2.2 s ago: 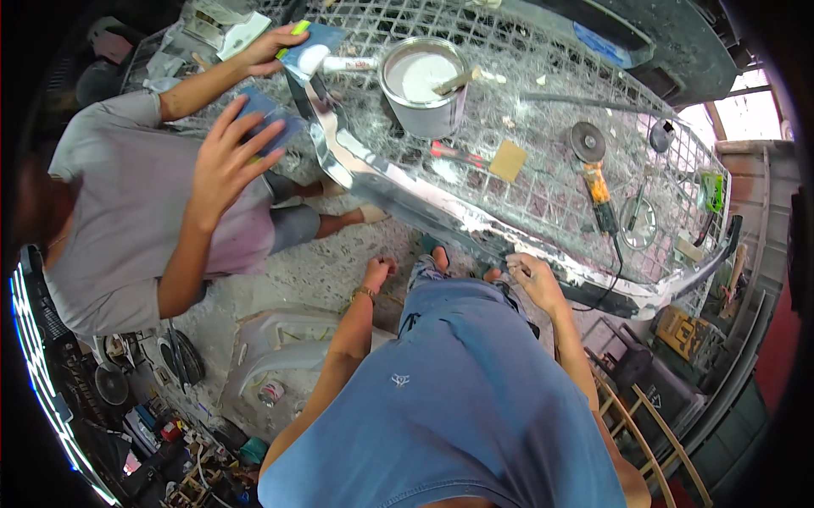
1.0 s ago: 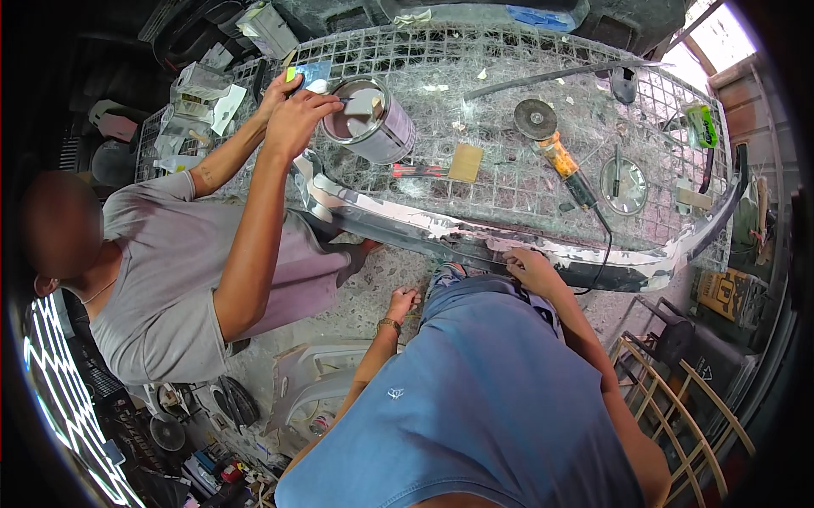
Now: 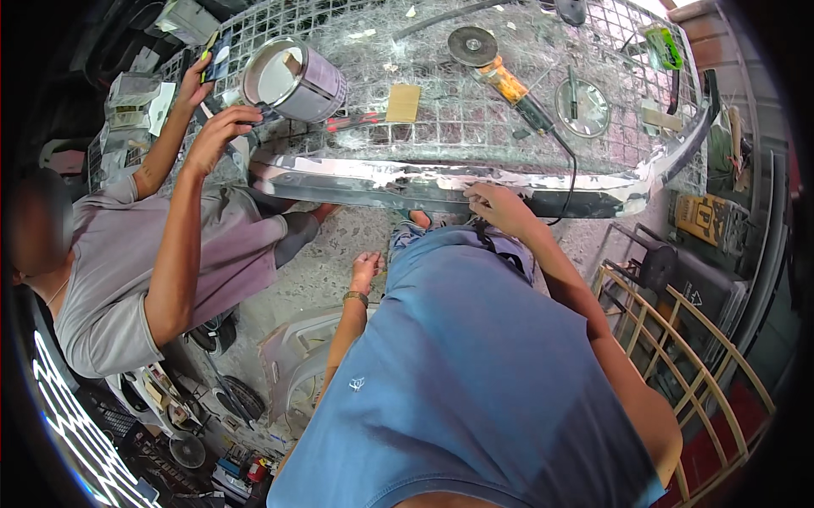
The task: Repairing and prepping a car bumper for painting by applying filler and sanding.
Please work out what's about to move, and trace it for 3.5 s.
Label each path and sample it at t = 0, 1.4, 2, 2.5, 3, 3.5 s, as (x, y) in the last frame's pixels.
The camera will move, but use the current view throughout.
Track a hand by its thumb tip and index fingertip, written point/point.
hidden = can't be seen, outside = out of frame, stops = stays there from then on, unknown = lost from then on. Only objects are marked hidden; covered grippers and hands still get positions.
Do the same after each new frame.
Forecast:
left hand: (378, 251)/(379, 255) (376, 242)/(380, 245) (377, 247)/(378, 253) (390, 241)/(391, 247) (417, 249)/(419, 254) (429, 214)/(433, 210)
right hand: (473, 207)/(471, 197) (451, 229)/(446, 219) (465, 272)/(455, 262) (610, 399)/(590, 429) (645, 448)/(619, 437) (519, 191)/(516, 184)

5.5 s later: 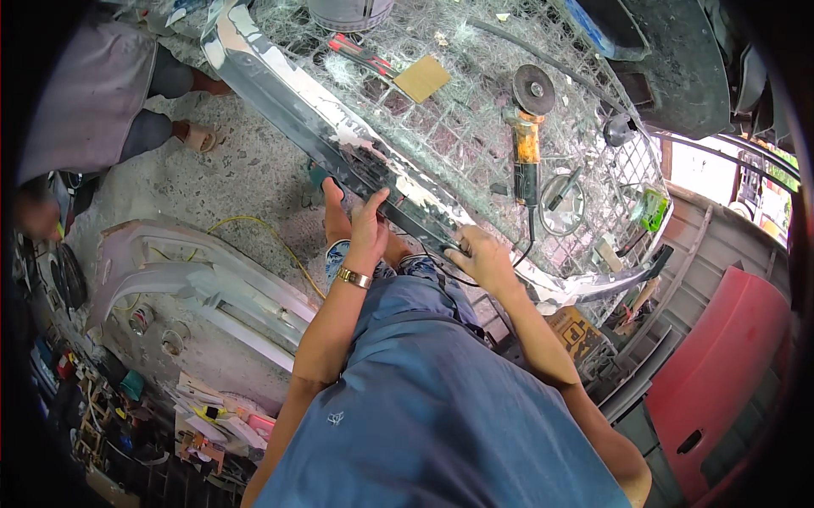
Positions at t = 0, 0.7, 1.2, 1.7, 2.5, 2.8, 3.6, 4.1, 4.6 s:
flat black plastic strip: (435, 234) (458, 190) (432, 92) stops
left hand: (385, 191)/(381, 182) (385, 193)/(379, 184) (389, 189)/(370, 171) (384, 186)/(367, 172) (382, 182)/(380, 181) (381, 181)/(380, 181) (367, 166)/(363, 160) stops
right hand: (454, 249)/(464, 238) (476, 214)/(483, 216) (449, 119)/(455, 123) (401, 184)/(403, 157) (397, 194)/(394, 179) (398, 193)/(394, 177) (398, 192)/(393, 177) (397, 189)/(389, 173) (388, 182)/(374, 163)

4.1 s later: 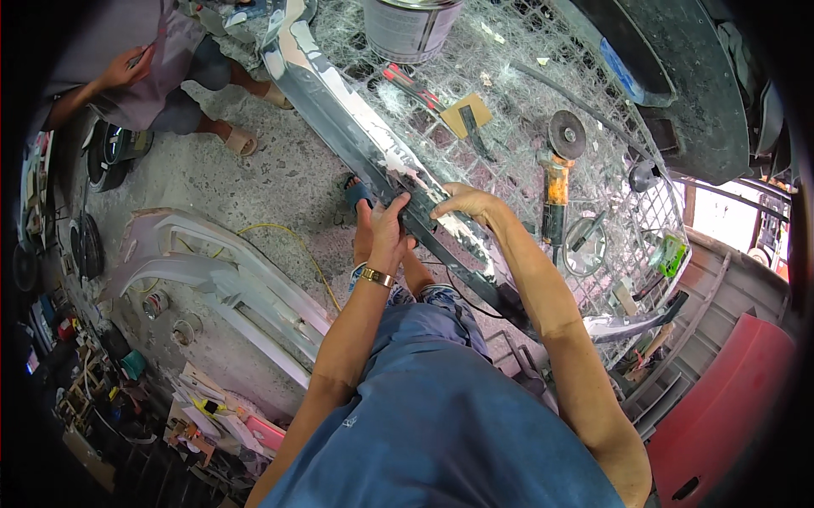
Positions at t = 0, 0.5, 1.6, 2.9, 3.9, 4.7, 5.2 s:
right hand: (433, 217)/(426, 201) (425, 210)/(413, 190) (441, 194)/(442, 186) (446, 315)/(444, 301) (419, 299)/(419, 294) (386, 306)/(385, 305) (400, 308)/(400, 304)

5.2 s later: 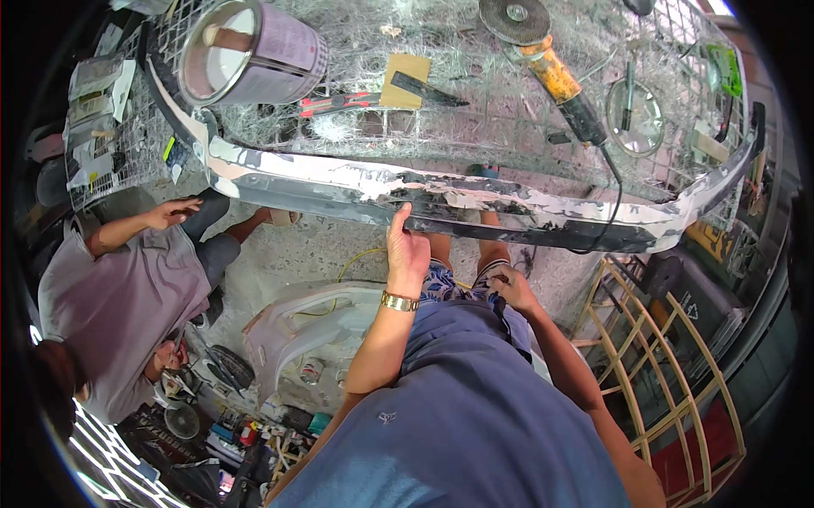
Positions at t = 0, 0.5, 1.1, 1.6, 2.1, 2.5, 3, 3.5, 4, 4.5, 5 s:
left hand: (406, 204)/(407, 198) (416, 192)/(414, 188) (418, 188)/(414, 183) (418, 186)/(414, 183) (422, 186)/(419, 182) (433, 179)/(430, 177) (422, 184)/(419, 179) (409, 189)/(409, 186) stops
right hand: (492, 282)/(490, 278) (512, 278)/(513, 274) (522, 270)/(522, 267) (545, 262)/(545, 261) (550, 264)/(550, 262) (547, 256)/(546, 252) (532, 252)/(531, 249) (527, 278)/(526, 279) (526, 260)/(524, 256) (492, 260)/(489, 255) (507, 261)/(506, 258)

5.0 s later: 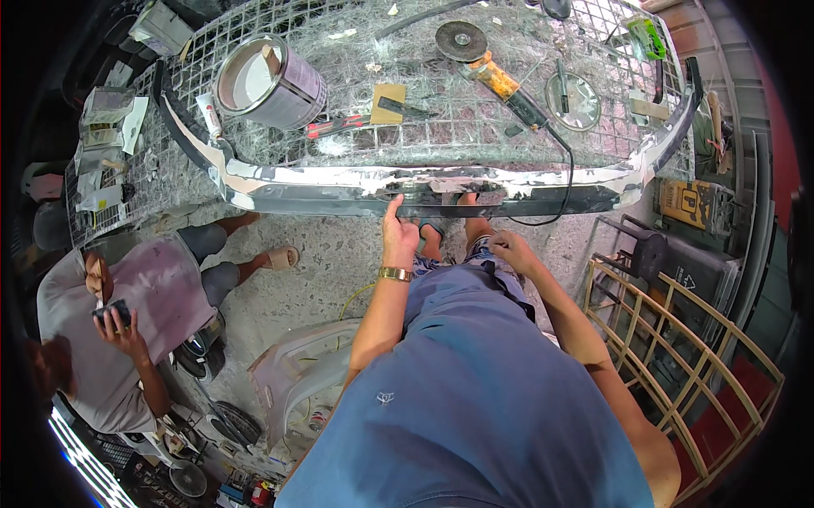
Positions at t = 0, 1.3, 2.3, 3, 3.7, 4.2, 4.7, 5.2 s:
left hand: (399, 195)/(397, 193) (402, 190)/(401, 189) (400, 199)/(399, 196) (400, 199)/(400, 194) (396, 209)/(392, 204) (392, 215)/(391, 210) (415, 223)/(413, 222) (385, 299)/(386, 292)
right hand: (493, 248)/(492, 246) (513, 259)/(513, 259) (413, 197)/(411, 179) (418, 198)/(410, 182) (412, 209)/(399, 199) (413, 211)/(400, 203) (413, 209)/(401, 200) (422, 201)/(413, 194)

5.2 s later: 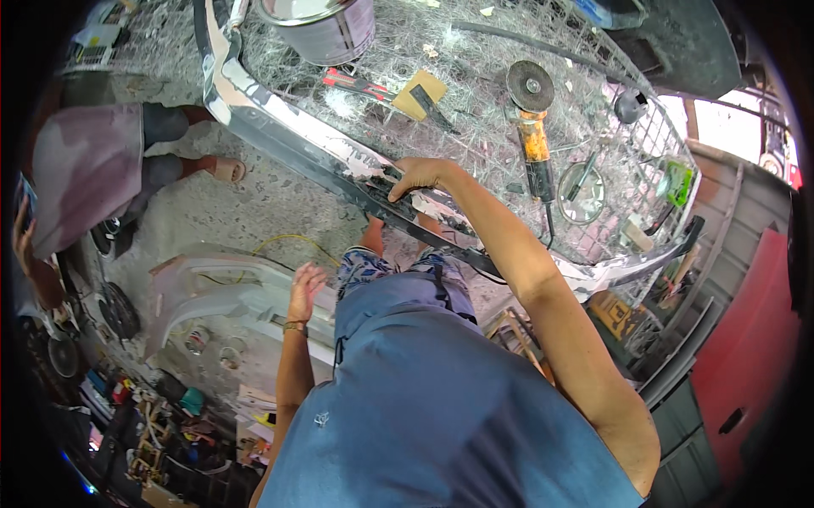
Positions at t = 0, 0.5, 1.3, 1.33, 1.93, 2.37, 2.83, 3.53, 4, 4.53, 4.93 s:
left hand: (309, 270)/(312, 262) (293, 292)/(294, 287) (332, 309)/(331, 304) (330, 308)/(330, 302) (290, 279)/(290, 274) (290, 277)/(291, 273) (299, 285)/(304, 289) (296, 261)/(298, 260) (356, 192)/(359, 178) (353, 183)/(355, 178) (354, 185)/(354, 181)
right hand: (392, 200)/(386, 187) (396, 196)/(388, 178) (396, 187)/(389, 168) (397, 187)/(391, 167) (399, 191)/(392, 172) (397, 191)/(388, 172) (398, 191)/(389, 173) (395, 193)/(387, 173) (389, 197)/(380, 182) stops

